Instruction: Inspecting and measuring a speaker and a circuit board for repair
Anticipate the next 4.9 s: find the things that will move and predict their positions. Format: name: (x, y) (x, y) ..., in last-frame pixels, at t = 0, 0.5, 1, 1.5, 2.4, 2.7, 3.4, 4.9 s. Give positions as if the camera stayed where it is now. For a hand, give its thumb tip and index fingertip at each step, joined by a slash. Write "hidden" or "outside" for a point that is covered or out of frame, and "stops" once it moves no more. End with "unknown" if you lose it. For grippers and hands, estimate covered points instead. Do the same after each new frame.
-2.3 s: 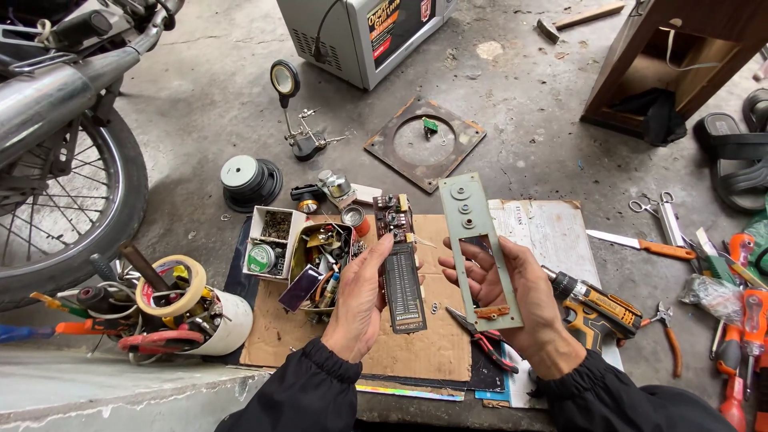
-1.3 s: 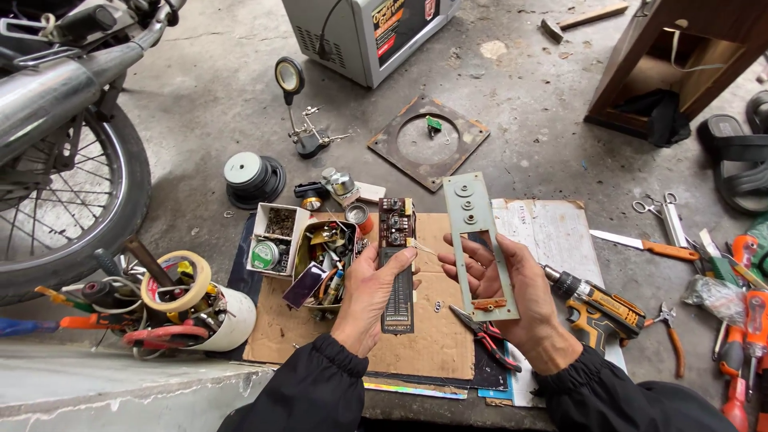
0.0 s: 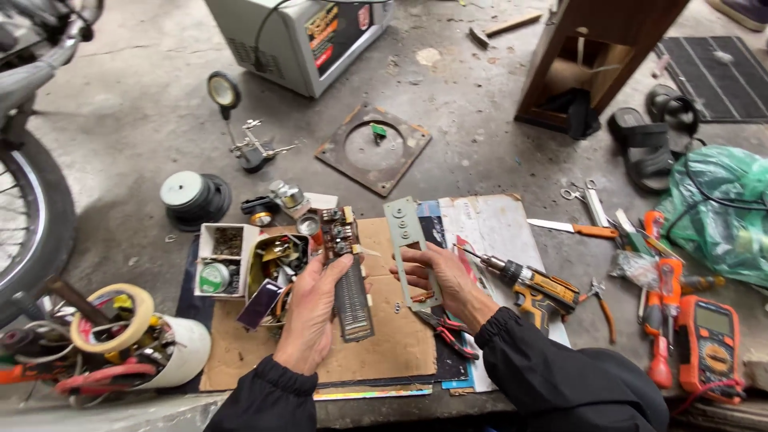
long circuit board with knobs and black display: (347, 274) (352, 271) (368, 273) (373, 275) (370, 275) (371, 277) (345, 287) (401, 285)
grey metal faceplate with rectangular cutout: (412, 254) (408, 283) stops
left hand: (344, 260)/(351, 250) (342, 259)/(356, 249) (353, 262)/(370, 254) (364, 260)/(381, 255) (360, 265)/(376, 259) (359, 264)/(376, 261) (333, 256)/(385, 252) (381, 274)/(387, 256)
right hand: (413, 251)/(401, 253) (402, 233)/(396, 237) (394, 257)/(388, 246) (405, 257)/(397, 251) (398, 261)/(393, 269) (395, 266)/(392, 272) (405, 251)/(395, 258) (404, 241)/(399, 245)

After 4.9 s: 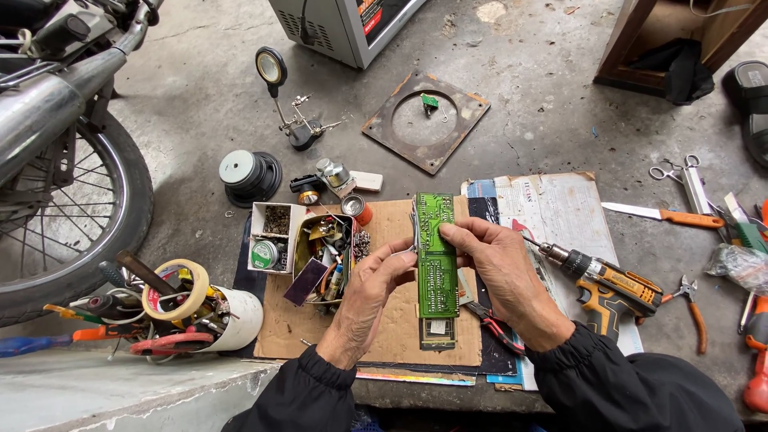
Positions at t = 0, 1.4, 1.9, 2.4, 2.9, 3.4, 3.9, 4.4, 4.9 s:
left hand: (414, 259)/(423, 240) (402, 250)/(406, 252) (401, 249)/(403, 251) (399, 249)/(401, 254) (401, 249)/(403, 252) (404, 235)/(394, 216) (383, 239)/(393, 228) (379, 236)/(389, 234) (391, 249)/(394, 240)
right hand: (440, 226)/(435, 229) (427, 247)/(426, 218) (423, 246)/(420, 214) (425, 247)/(422, 218) (424, 248)/(422, 218) (419, 260)/(418, 222) (436, 261)/(425, 232) (436, 261)/(425, 238) (448, 258)/(437, 238)

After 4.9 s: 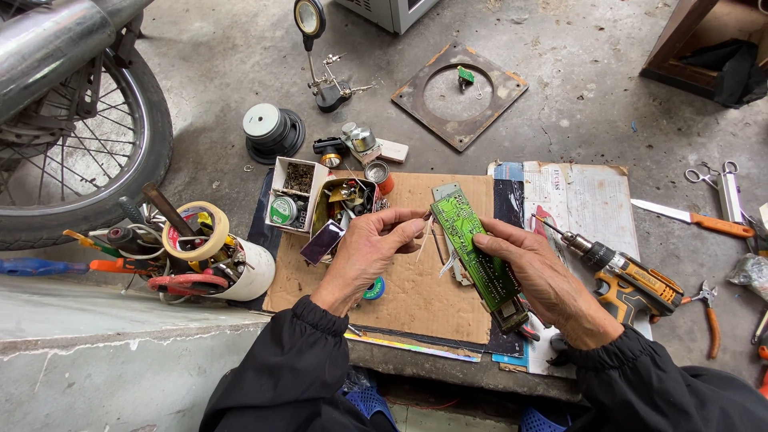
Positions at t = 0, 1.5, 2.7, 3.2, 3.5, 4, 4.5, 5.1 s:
long circuit board with knobs and black display: (479, 257) (495, 265) (408, 267) (406, 268) (410, 268) (412, 275) (413, 275) (419, 275)
left hand: (425, 222)/(428, 215) (451, 219)/(458, 240) (429, 237)/(435, 227) (429, 240)/(436, 235) (431, 241)/(438, 233) (437, 246)/(444, 237) (440, 248)/(445, 237) (448, 253)/(449, 234)
right hand: (480, 239)/(469, 218) (497, 228)/(461, 277) (466, 225)/(457, 226) (478, 231)/(463, 233) (479, 234)/(465, 233) (482, 243)/(474, 240) (479, 244)/(472, 246) (479, 250)/(478, 256)

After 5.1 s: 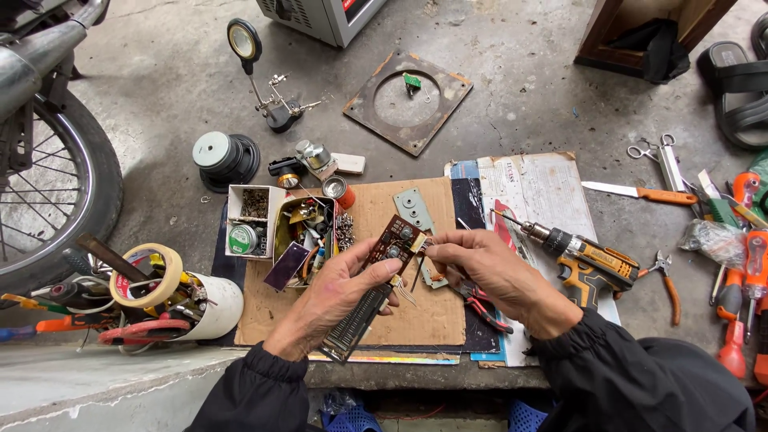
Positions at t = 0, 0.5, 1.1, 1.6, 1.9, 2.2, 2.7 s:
left hand: (397, 263)/(400, 243) (392, 268)/(399, 247) (374, 253)/(393, 260) (374, 254)/(397, 254) (378, 266)/(405, 258) (381, 272)/(400, 240) (384, 276)/(398, 239)
right hand: (429, 255)/(429, 262) (427, 254)/(430, 261) (425, 251)/(420, 258) (418, 237)/(411, 246) (419, 237)/(409, 246) (418, 232)/(413, 237) (420, 228)/(414, 232)

